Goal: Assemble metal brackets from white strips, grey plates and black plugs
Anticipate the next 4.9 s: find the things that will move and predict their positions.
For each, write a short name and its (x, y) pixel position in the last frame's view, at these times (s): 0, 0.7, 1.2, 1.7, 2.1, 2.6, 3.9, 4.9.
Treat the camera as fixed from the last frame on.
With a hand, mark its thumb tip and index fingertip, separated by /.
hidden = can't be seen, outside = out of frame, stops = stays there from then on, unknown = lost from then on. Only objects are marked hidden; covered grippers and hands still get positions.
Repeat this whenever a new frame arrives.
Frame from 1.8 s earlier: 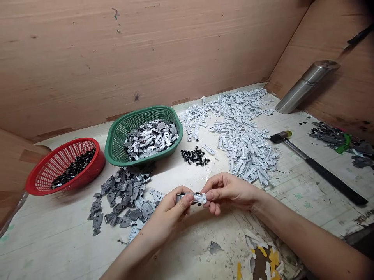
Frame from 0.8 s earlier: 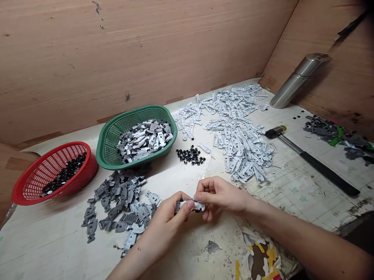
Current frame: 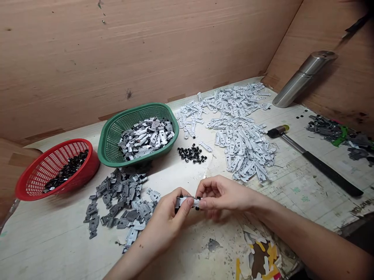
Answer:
grey and white bracket assembly: (189, 203) (187, 199) (190, 196) (149, 130) hidden hidden hidden hidden
grey plate: hidden hidden hidden hidden (175, 198) (181, 187) (192, 199) (196, 195)
black plug: hidden hidden hidden hidden hidden (193, 139) (188, 201) (189, 199)
left hand: (194, 197)/(194, 208) (190, 192)/(188, 205) (190, 199)/(198, 195) (144, 192)/(149, 188) (174, 200)/(179, 199) (179, 195)/(177, 192) (189, 198)/(188, 205) (187, 198)/(186, 205)
right hand: (197, 205)/(199, 202) (203, 217)/(196, 193) (201, 196)/(198, 200) (155, 135)/(157, 136) (209, 140)/(208, 146) (190, 140)/(190, 137) (201, 194)/(195, 194) (210, 155)/(204, 156)

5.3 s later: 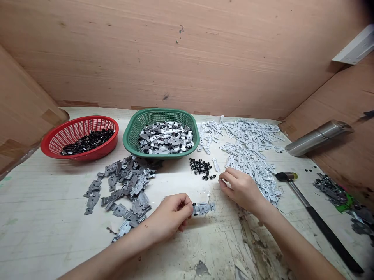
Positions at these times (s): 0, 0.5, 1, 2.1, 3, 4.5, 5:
grey plate: (203, 208) (202, 212) (204, 209) (206, 208) (205, 213) (196, 216) (165, 127)
black plug: (195, 209) (195, 212) (195, 210) (197, 209) (198, 213) (187, 215) hidden
black plug: (221, 179) (211, 210) (211, 208) (213, 206) (214, 211) (209, 218) hidden
white strip: (216, 165) (216, 165) (217, 165) (238, 206) (212, 211) (200, 213) (169, 124)
left hand: (195, 208)/(191, 214) (195, 210)/(192, 217) (195, 208)/(190, 215) (198, 208)/(193, 215) (198, 210)/(194, 217) (209, 217)/(205, 224) (157, 178)/(159, 174)
right hand: (223, 179)/(221, 183) (217, 218)/(211, 221) (214, 158)/(216, 160) (252, 207)/(250, 210) (224, 205)/(226, 214) (210, 217)/(215, 224) (178, 123)/(186, 132)

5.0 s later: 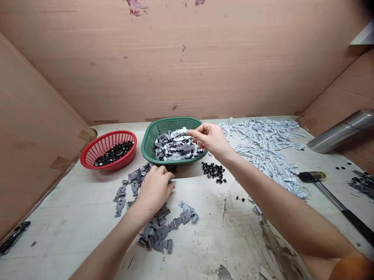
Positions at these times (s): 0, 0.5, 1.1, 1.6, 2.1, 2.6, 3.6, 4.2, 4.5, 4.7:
grey plate: hidden (193, 214) (201, 206) (212, 201) (212, 200) (213, 206) (216, 204) (216, 204) (215, 201) (212, 197)
black plug: (237, 198) (239, 197) (232, 194) (216, 194) (209, 203) (210, 208) (209, 206) (209, 207) (207, 204) (204, 200)
black plug: hidden hidden hidden hidden hidden hidden (224, 180) (237, 188) (225, 187) (226, 190)
left hand: (173, 182)/(174, 178) (196, 216)/(195, 212) (207, 207)/(208, 206) (208, 193)/(202, 197) (209, 204)/(206, 213) (210, 209)/(207, 215) (207, 206)/(205, 209) (208, 206)/(205, 210) (207, 203)/(204, 208) (205, 199)/(201, 205)
right hand: (188, 130)/(196, 137) (247, 193)/(244, 195) (236, 194)/(231, 196) (223, 201)/(218, 203) (218, 204)/(214, 208) (217, 209)/(217, 217) (228, 181)/(225, 180) (243, 190)/(240, 192) (238, 190)/(234, 193) (229, 190)/(226, 191)

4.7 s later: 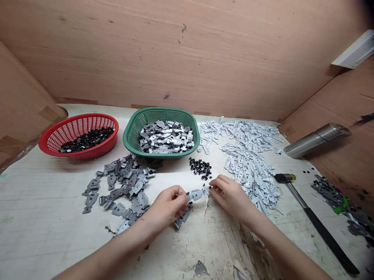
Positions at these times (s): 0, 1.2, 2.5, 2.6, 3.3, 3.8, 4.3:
grey plate: (197, 194) (200, 202) (200, 200) (199, 199) (200, 201) (201, 204) (201, 204)
black plug: (189, 198) (193, 205) (192, 202) (192, 202) (193, 204) stops
black plug: (210, 187) (208, 200) (207, 197) (206, 197) (208, 199) stops
white strip: hidden hidden (224, 200) (226, 201) (222, 200) (204, 201) (204, 202)
left hand: (189, 196)/(184, 202) (193, 203)/(188, 208) (193, 200)/(187, 205) (192, 200)/(186, 205) (193, 201)/(187, 208) stops
right hand: (213, 188)/(210, 189) (215, 203)/(209, 205) (225, 191)/(214, 191) (229, 191)/(218, 188) (233, 201)/(228, 196) (213, 198)/(211, 196) (212, 200)/(212, 198)

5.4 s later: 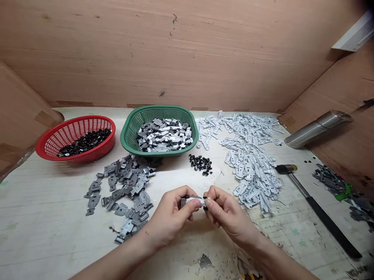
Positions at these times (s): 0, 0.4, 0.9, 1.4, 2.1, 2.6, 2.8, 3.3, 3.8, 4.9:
grey plate: (192, 203) (173, 124) hidden hidden hidden hidden hidden hidden hidden hidden
white strip: (196, 201) (176, 122) hidden hidden hidden hidden hidden hidden hidden hidden
grey plate: (188, 211) (189, 208) (197, 208) (207, 208) (210, 208) (209, 205) (207, 204) (205, 201) stops
black plug: hidden hidden (212, 172) (205, 195) (203, 208) (200, 206) (198, 204) stops
black plug: hidden hidden hidden hidden hidden (204, 175) (204, 175) (209, 173) (220, 191) (212, 200)
left hand: (203, 200)/(199, 206) (194, 213)/(196, 199) (197, 208)/(197, 197) (207, 209)/(196, 208) (204, 205)/(201, 211) (200, 201)/(196, 209) (198, 200)/(194, 209) stops
right hand: (207, 200)/(211, 209) (186, 113)/(191, 127) (217, 173)/(215, 174) (213, 198)/(211, 201) (214, 215)/(205, 216) (217, 179)/(211, 179) (211, 178)/(205, 176) (212, 171)/(212, 175) (225, 193)/(219, 191) (230, 160)/(227, 165)

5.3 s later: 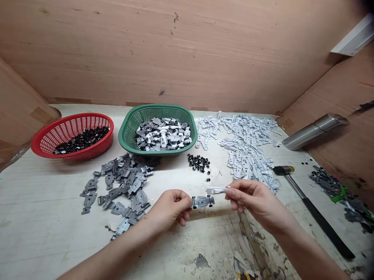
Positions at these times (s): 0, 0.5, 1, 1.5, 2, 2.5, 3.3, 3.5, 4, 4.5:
grey plate: (203, 202) (203, 202) (203, 203) (202, 203) (197, 205) (156, 131) hidden hidden hidden hidden
black plug: (210, 201) (211, 201) (211, 202) (210, 202) (208, 208) hidden hidden hidden hidden hidden
white strip: (217, 190) (208, 200) (207, 201) (204, 202) (200, 206) (156, 130) hidden hidden hidden hidden
grey plate: hidden hidden hidden hidden hidden hidden (173, 176) (191, 191) (192, 213) (200, 204)
black plug: (208, 180) (208, 180) (208, 180) (208, 180) (208, 180) (208, 180) (210, 175) (211, 176) (212, 177) (204, 197)
left hand: (195, 200)/(191, 207) (196, 198)/(190, 207) (197, 198)/(191, 208) (197, 197)/(190, 206) (206, 207)/(198, 210) (151, 175)/(153, 171) (169, 180)/(170, 181) (186, 190)/(188, 198) (192, 206)/(192, 200) (200, 202)/(194, 207)
right hand: (229, 191)/(228, 196) (218, 197)/(223, 205) (215, 198)/(220, 207) (214, 203)/(212, 203) (209, 208)/(214, 214) (179, 123)/(186, 132) (213, 181)/(210, 186) (216, 181)/(212, 183) (218, 185)/(211, 185) (211, 202)/(207, 204)

